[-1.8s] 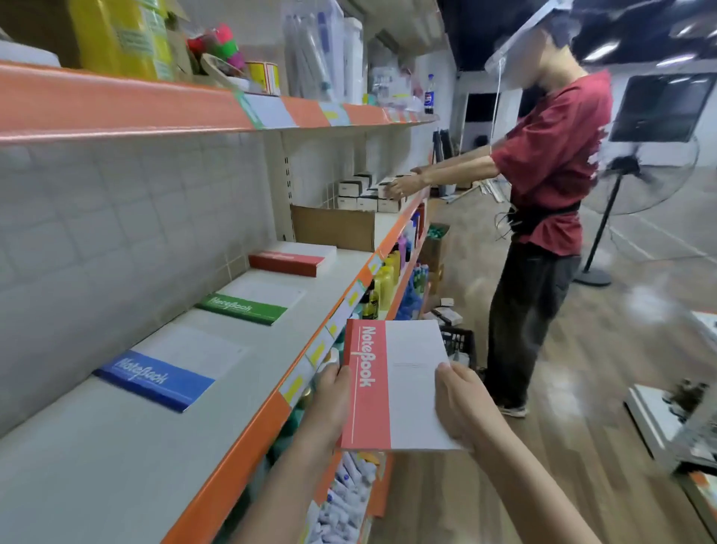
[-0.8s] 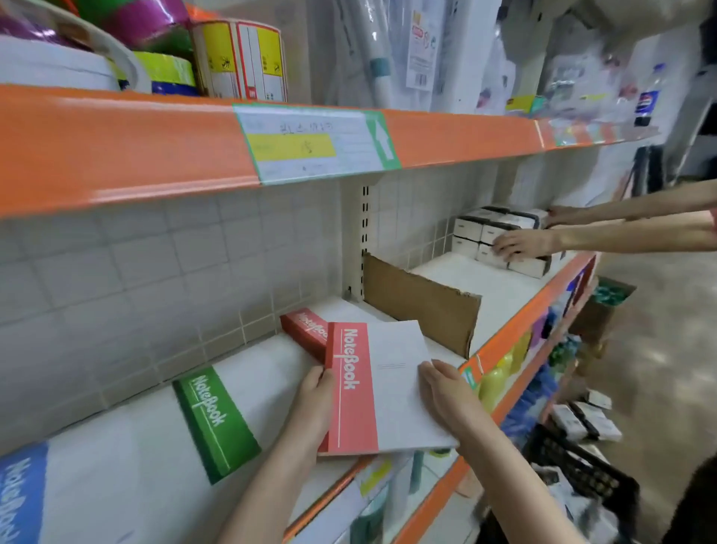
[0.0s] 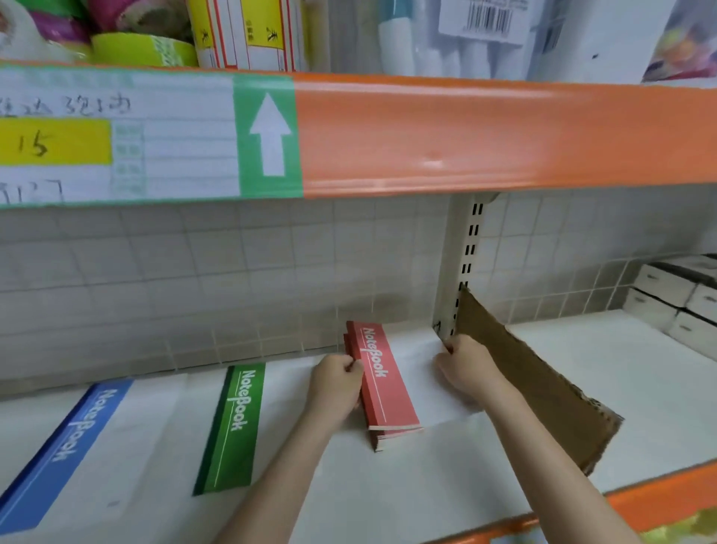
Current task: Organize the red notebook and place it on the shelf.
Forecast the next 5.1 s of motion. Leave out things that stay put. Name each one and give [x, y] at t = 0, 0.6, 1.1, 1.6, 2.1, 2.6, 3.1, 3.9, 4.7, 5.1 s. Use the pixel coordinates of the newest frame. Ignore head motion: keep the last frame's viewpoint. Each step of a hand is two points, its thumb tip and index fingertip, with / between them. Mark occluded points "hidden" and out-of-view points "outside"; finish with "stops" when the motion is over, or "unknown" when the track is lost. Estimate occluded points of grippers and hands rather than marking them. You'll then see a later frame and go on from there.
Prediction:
left hand: [355, 363]/[361, 381] [357, 367]/[359, 380] [359, 372]/[359, 386] [360, 368]/[358, 386] [354, 364]/[356, 392] [324, 357]/[318, 372] [101, 429]/[95, 417] outside unknown
right hand: [447, 355]/[445, 364] [445, 361]/[439, 357] [437, 358]/[431, 364] [428, 355]/[430, 361] [429, 358]/[433, 373] [379, 350]/[386, 329] [169, 410]/[174, 385] outside unknown

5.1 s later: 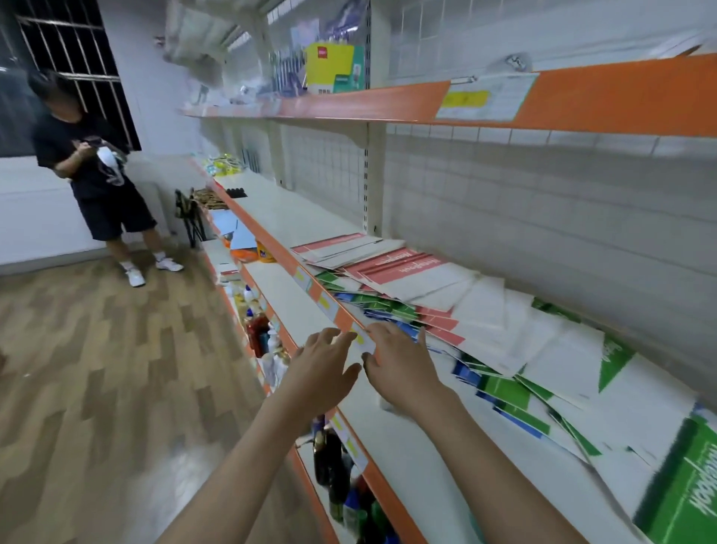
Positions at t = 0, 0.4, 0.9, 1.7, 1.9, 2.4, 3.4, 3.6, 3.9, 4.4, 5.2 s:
red and white notebook bundle: [410, 275] [410, 275] [410, 275] [407, 280] [412, 283] [398, 271] [395, 275] [395, 272] [401, 271] [408, 233] [428, 262]
left hand: [361, 357]/[355, 325] [368, 315]/[366, 292] [369, 263]/[371, 254] [392, 266]/[395, 258] [405, 275]/[404, 260] [393, 249]/[401, 251] [392, 247]/[392, 244] [395, 239]/[401, 245] [391, 251]/[399, 245] [393, 212]/[395, 201] [411, 227]/[417, 234]
right hand: [364, 348]/[364, 322] [382, 304]/[385, 289] [393, 263]/[406, 262] [403, 269]/[428, 258] [421, 261]/[438, 248] [400, 240]/[400, 251] [389, 232]/[400, 223] [390, 234]/[402, 220] [412, 246]/[424, 238] [424, 210]/[458, 210] [457, 248]/[442, 257]

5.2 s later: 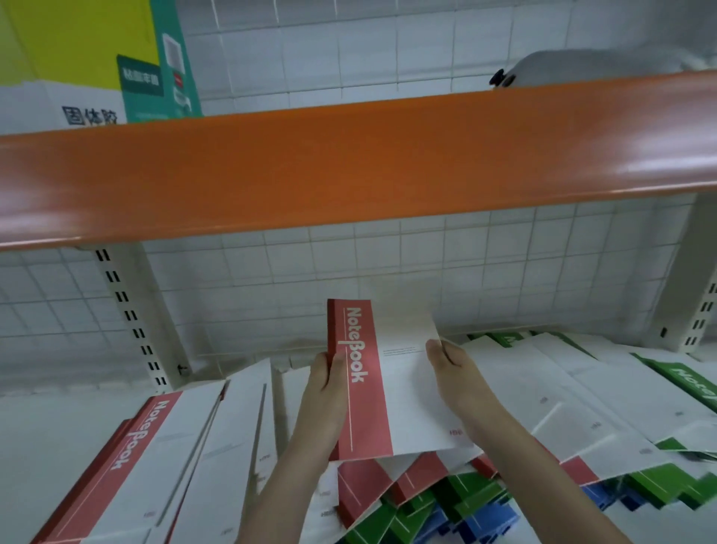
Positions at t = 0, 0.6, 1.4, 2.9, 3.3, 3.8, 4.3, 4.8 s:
red and white notebook bundle: [392, 379] [608, 395] outside outside outside outside outside outside
left hand: [342, 347]/[351, 350] [526, 351]/[532, 366] outside outside outside outside outside outside
right hand: [430, 338]/[418, 362] [638, 364]/[623, 362] outside outside outside outside outside outside

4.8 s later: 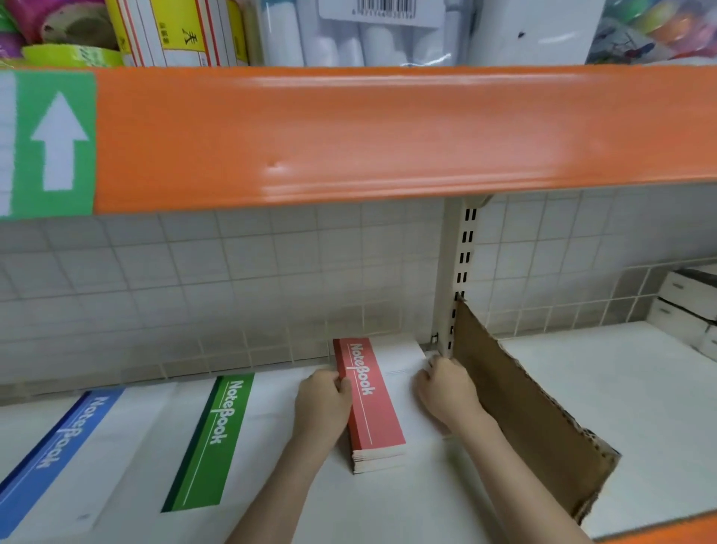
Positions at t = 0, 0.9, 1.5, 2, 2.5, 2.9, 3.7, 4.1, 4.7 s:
red and white notebook bundle: [392, 393] [385, 394] [372, 397] hidden hidden hidden hidden hidden hidden
left hand: [340, 370]/[344, 388] [329, 368]/[338, 386] [128, 421]/[136, 430] outside outside unknown
right hand: [429, 368]/[429, 374] [411, 361]/[425, 354] [162, 414]/[175, 406] outside outside outside outside outside outside

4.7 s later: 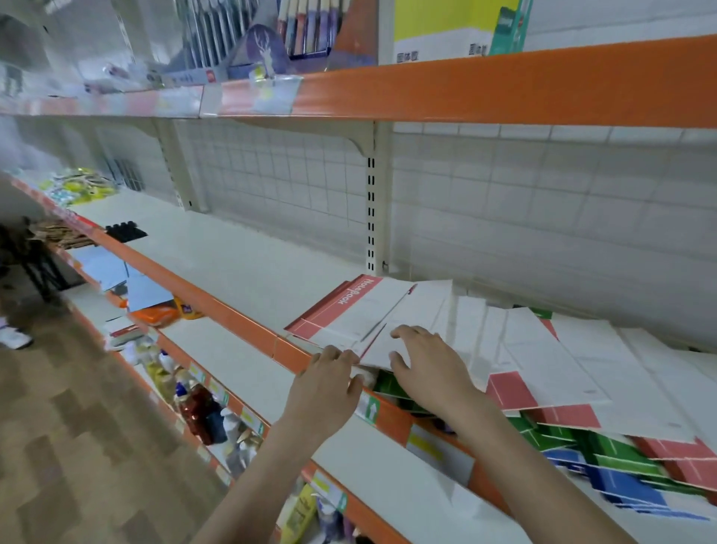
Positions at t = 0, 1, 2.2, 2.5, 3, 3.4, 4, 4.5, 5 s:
red and white notebook bundle: [353, 311] [353, 311] [343, 314] [347, 315] [348, 305] [350, 313] [350, 306] [368, 328] [355, 295]
left hand: [361, 367]/[360, 348] [354, 309]/[334, 301] [324, 282]/[330, 289] [318, 304]/[334, 295] [328, 283]/[343, 279] [327, 302]/[339, 292] [339, 295]/[344, 291] [358, 303]/[356, 305] [345, 277]/[349, 275]
right hand: [391, 347]/[389, 326] [372, 308]/[373, 302] [322, 313]/[347, 288] [328, 311]/[350, 291] [326, 316]/[353, 280] [344, 298]/[359, 281] [371, 298]/[390, 299] [397, 333]/[417, 322] [378, 294]/[383, 285]

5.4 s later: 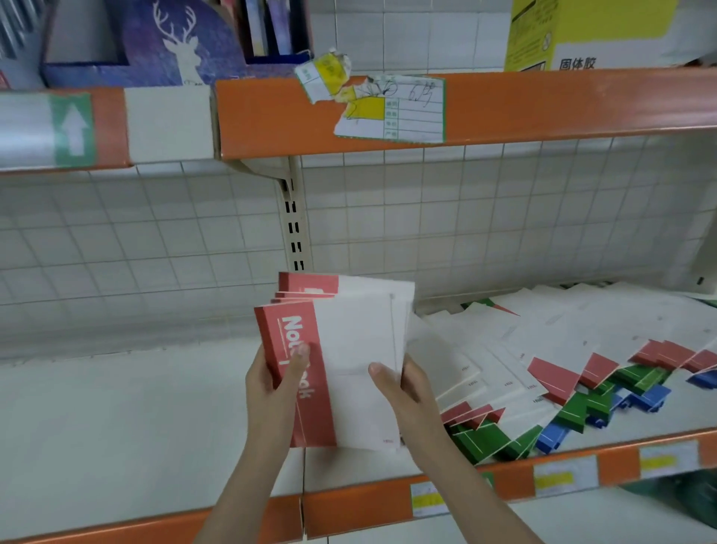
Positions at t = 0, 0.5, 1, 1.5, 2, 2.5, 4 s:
red and white notebook bundle: [339, 365] [332, 379] [367, 355] [557, 372] outside outside outside
left hand: [304, 342]/[301, 332] [324, 366]/[308, 366] [355, 349]/[345, 339] [507, 327]/[513, 341] [684, 335]/[699, 349] outside outside
right hand: [366, 365]/[364, 338] [342, 369]/[342, 349] [385, 352]/[374, 349] [615, 360]/[599, 354] outside outside outside

